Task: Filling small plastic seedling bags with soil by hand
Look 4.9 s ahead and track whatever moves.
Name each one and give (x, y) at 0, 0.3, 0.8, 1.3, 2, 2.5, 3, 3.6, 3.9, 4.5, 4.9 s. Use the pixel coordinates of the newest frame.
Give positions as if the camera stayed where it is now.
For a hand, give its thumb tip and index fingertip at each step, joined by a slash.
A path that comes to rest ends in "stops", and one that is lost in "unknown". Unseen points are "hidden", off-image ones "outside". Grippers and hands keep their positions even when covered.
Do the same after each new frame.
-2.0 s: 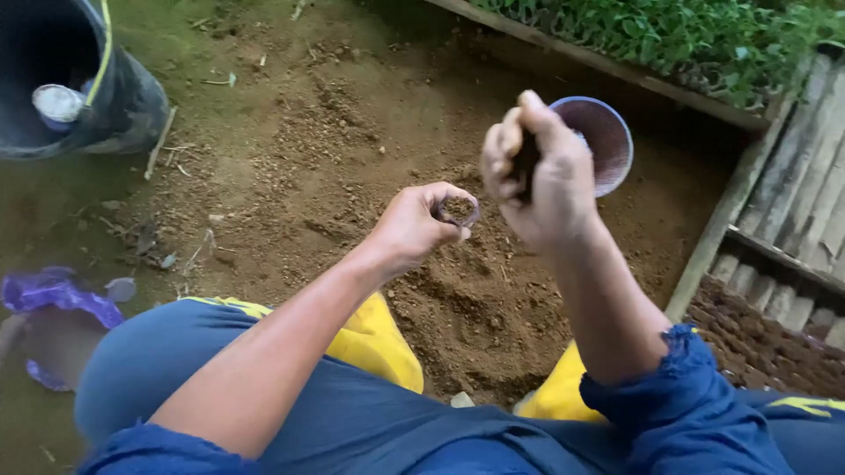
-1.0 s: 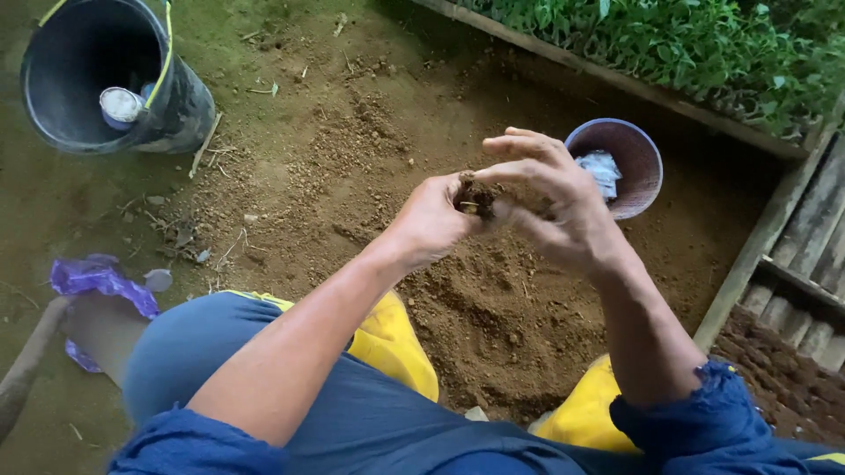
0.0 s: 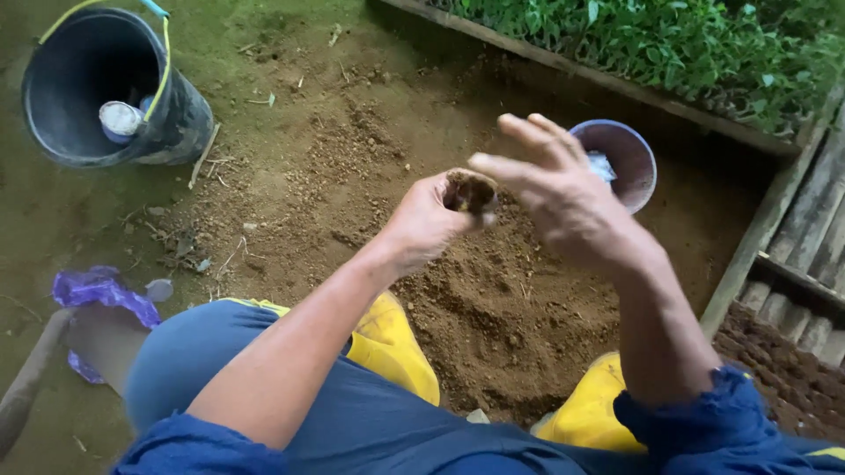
small soil-filled plastic seedling bag: (469, 193) (465, 196) (467, 199) (475, 222) (592, 225) outside outside outside outside hidden hidden
left hand: (490, 219)/(493, 194) (489, 219)/(493, 200) (492, 220)/(491, 210) (466, 251)/(483, 231) (527, 270)/(527, 202) (485, 262)/(486, 203) (466, 258)/(465, 205) (433, 250)/(446, 203) (464, 261)/(469, 212) (524, 252)/(524, 209) (498, 200)/(533, 141)
right hand: (526, 182)/(478, 163) (521, 197)/(475, 193) (538, 204)/(484, 202) (508, 253)/(480, 201) (599, 242)/(590, 236) outside outside outside outside outside (776, 234)/(753, 209)

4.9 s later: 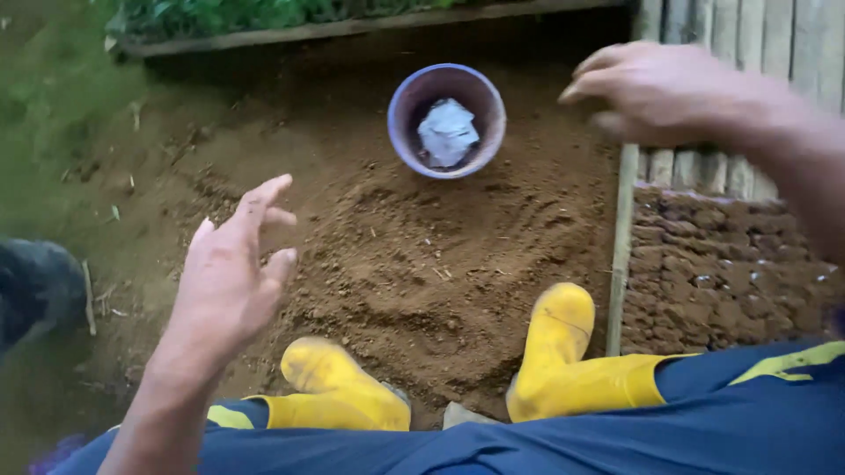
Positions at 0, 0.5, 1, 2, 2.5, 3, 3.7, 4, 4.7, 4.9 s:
small clear plastic seedling bag: hidden hidden hidden (312, 218) (287, 232) (282, 226) (287, 240) (268, 235) (285, 244) (278, 238)
spare clear plastic seedling bags: hidden hidden hidden (314, 205) (298, 231) (300, 242) (319, 236) (334, 212) hidden hidden
left hand: (281, 260)/(279, 180) (281, 267)/(249, 203) (290, 256)/(263, 196) (300, 217)/(300, 210) (268, 227)/(274, 231) (238, 224)/(279, 233) (248, 224)/(278, 236) (224, 224)/(259, 235) (251, 234)/(274, 244) (240, 229)/(260, 230)
right hand: (597, 117)/(571, 99) (469, 109)/(466, 97) (465, 97)/(470, 99) (326, 203)/(337, 200) (282, 212)/(297, 220) (297, 205)/(320, 212) (309, 234)/(321, 236) (326, 203)/(338, 211) (483, 131)/(469, 122) (451, 109)/(457, 114)

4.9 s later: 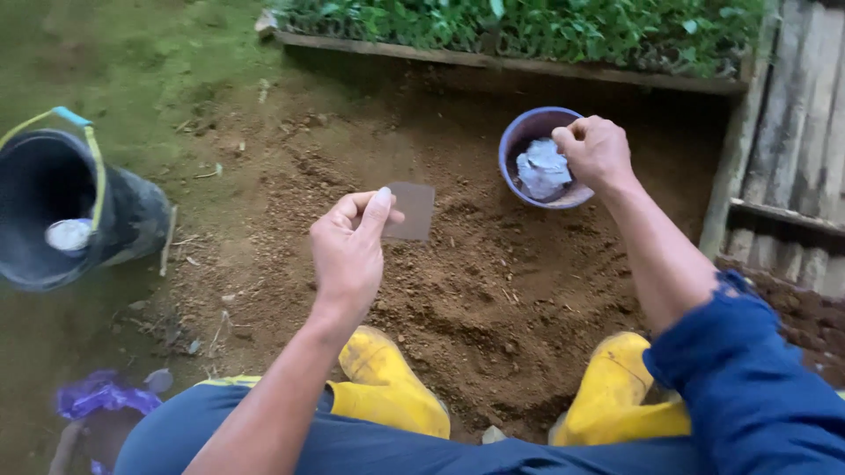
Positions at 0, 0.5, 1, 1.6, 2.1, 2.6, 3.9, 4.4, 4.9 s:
small clear plastic seedling bag: (409, 211) (397, 177) (415, 221) (413, 217) (414, 219) (414, 217) (407, 171) (407, 181) (408, 180)
left hand: (383, 195)/(395, 201) (373, 191)/(388, 195) (415, 212)/(417, 206) (397, 189)/(411, 218) (399, 190)/(409, 227) (411, 192)/(416, 211) (412, 199)/(403, 192) (409, 201)/(407, 207) (404, 203)/(398, 194)
right hand: (557, 139)/(560, 145) (420, 183)/(420, 183) (428, 207)/(432, 217) (416, 198)/(429, 224) (414, 193)/(424, 221) (417, 192)/(420, 218) (416, 172)/(417, 180) (408, 182)/(406, 182) (413, 174)/(411, 178)

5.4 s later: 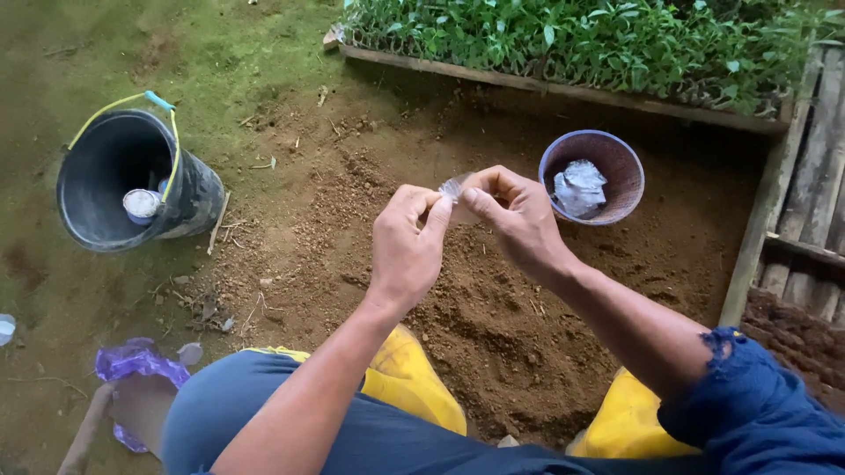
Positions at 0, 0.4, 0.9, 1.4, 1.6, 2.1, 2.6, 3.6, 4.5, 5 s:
small clear plastic seedling bag: (458, 197) (457, 198) (456, 196) (460, 195) (458, 195) (461, 199) (464, 198) (457, 207) (438, 227) (448, 251)
left hand: (445, 199)/(454, 219) (442, 199)/(450, 215) (450, 210)/(456, 218) (446, 204)/(454, 216) (460, 205)/(460, 216) (453, 207)/(467, 215) (424, 183)/(455, 199) (436, 191)/(451, 212) (443, 265)/(430, 224) (453, 292)/(455, 256)
right hand: (464, 195)/(462, 196) (464, 188)/(468, 196) (466, 192)/(464, 196) (467, 188)/(467, 201) (466, 191)/(466, 203) (469, 190)/(459, 203) (475, 194)/(466, 202) (496, 198)/(481, 192) (486, 334)/(475, 319) (500, 214)/(484, 232)

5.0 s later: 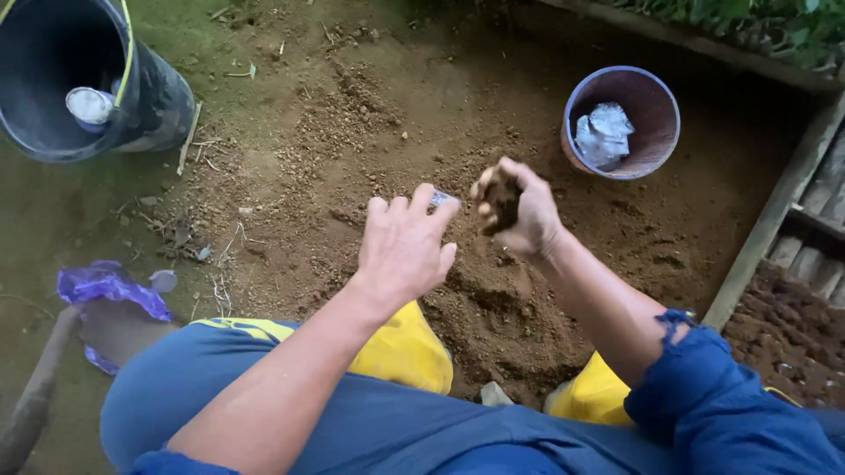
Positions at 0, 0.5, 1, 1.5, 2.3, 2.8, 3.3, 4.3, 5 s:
small clear plastic seedling bag: (442, 201) (454, 210) (453, 210) (428, 190) (434, 196) (440, 194) (469, 203) (460, 198) (461, 195)
left hand: (447, 247)/(451, 207) (451, 246)/(458, 215) (456, 253)/(457, 220) (434, 231)/(433, 190) (430, 243)/(432, 206) (431, 239)/(440, 200) (446, 238)/(466, 211) (442, 234)/(462, 201) (440, 238)/(463, 199)
right hand: (504, 157)/(484, 179) (481, 117)/(472, 166) (481, 125)/(468, 171) (481, 136)/(468, 109) (434, 211)/(428, 180) (479, 165)/(464, 178) (497, 100)/(481, 136) (505, 186)/(473, 168) (483, 166)/(476, 178)

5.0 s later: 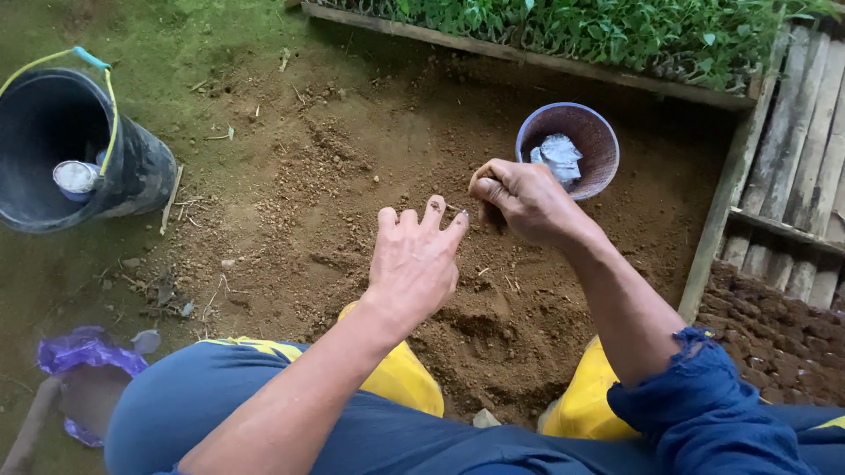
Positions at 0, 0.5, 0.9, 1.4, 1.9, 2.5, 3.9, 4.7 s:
small clear plastic seedling bag: (456, 212) (456, 212) (451, 211) (455, 196) (438, 203) (437, 208) (455, 210) (456, 223)
left hand: (438, 253)/(458, 216) (436, 253)/(456, 212) (434, 251)/(451, 214) (428, 239)/(415, 189) (457, 223)/(446, 164) (452, 230)/(451, 193) (468, 237)/(465, 194) (480, 242)/(482, 223)
right hand: (475, 184)/(469, 196) (468, 184)/(469, 201) (486, 218)/(451, 160) (464, 208)/(447, 199) (440, 208)/(432, 197) (470, 206)/(440, 202) (505, 156)/(500, 186) (489, 143)/(453, 175)

